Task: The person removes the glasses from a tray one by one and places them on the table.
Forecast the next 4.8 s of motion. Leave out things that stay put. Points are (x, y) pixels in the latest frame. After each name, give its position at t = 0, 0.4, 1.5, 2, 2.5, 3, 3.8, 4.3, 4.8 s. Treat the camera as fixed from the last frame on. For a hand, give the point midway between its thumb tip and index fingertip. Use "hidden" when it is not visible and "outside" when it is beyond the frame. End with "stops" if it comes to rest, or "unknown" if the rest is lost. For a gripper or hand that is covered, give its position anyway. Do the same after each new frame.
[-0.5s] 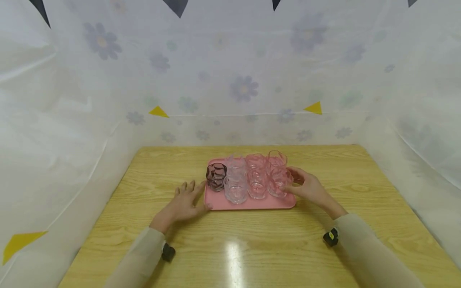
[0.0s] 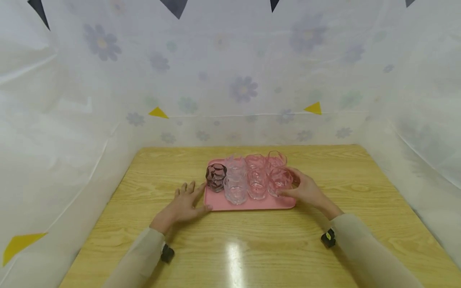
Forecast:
pink faceted glass: (280, 182) (281, 182) (300, 176) (323, 168) (342, 164) (357, 164) (367, 165) stops
right hand: (283, 180) (282, 180) (299, 173) (323, 165) (342, 160) (360, 160) (374, 161) stops

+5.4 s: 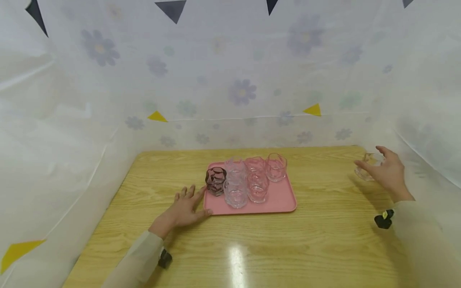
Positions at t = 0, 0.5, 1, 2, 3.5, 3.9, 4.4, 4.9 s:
pink faceted glass: (276, 167) (276, 167) (276, 167) (276, 168) (277, 167) (291, 166) (315, 166) (338, 170)
right hand: (370, 153) (330, 154) (301, 160) (278, 164) (279, 164) (292, 162) (317, 163) (342, 166)

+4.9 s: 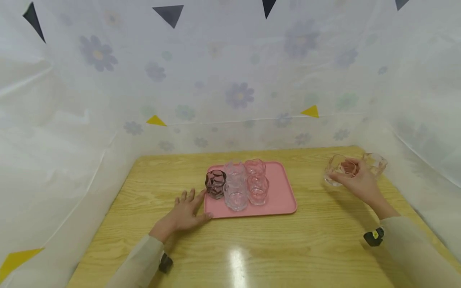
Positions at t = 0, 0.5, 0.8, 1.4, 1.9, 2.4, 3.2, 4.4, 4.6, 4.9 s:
pink faceted glass: (337, 170) (356, 178) (367, 182) (381, 187) (386, 188) (388, 187) stops
right hand: (341, 166) (359, 174) (369, 177) (385, 183) (390, 184) (392, 183) (395, 177) (304, 171) (294, 172) (280, 178)

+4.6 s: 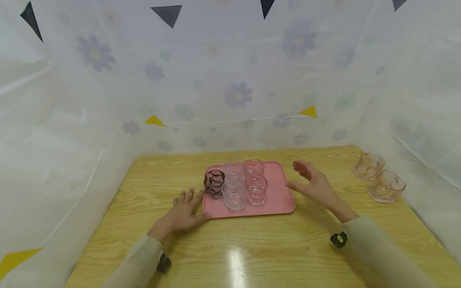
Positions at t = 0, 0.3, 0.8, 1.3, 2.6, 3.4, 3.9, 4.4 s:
pink faceted glass: (256, 190) (256, 190) (256, 190) (257, 190) (268, 186) (306, 170) (323, 170) (335, 168)
right hand: (292, 172) (279, 178) (263, 187) (259, 187) (268, 184) (309, 168) (326, 167) (339, 165)

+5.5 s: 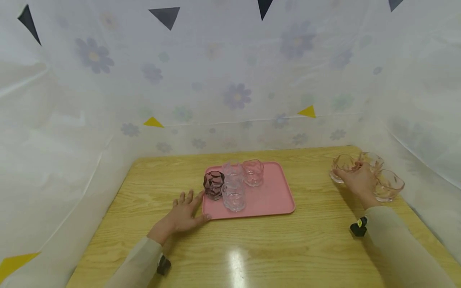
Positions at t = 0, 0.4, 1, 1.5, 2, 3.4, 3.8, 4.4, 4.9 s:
right hand: (348, 165) (348, 165) (347, 164) (346, 156) (305, 160) (257, 172) stops

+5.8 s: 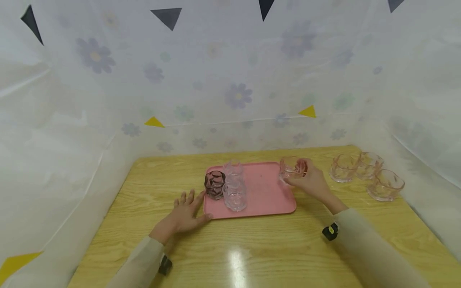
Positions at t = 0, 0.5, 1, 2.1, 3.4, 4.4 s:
pink faceted glass: (291, 171) (312, 172) (327, 175) (350, 185) (355, 186) (355, 185)
right hand: (293, 169) (314, 170) (329, 176) (353, 188) (358, 185) (364, 174)

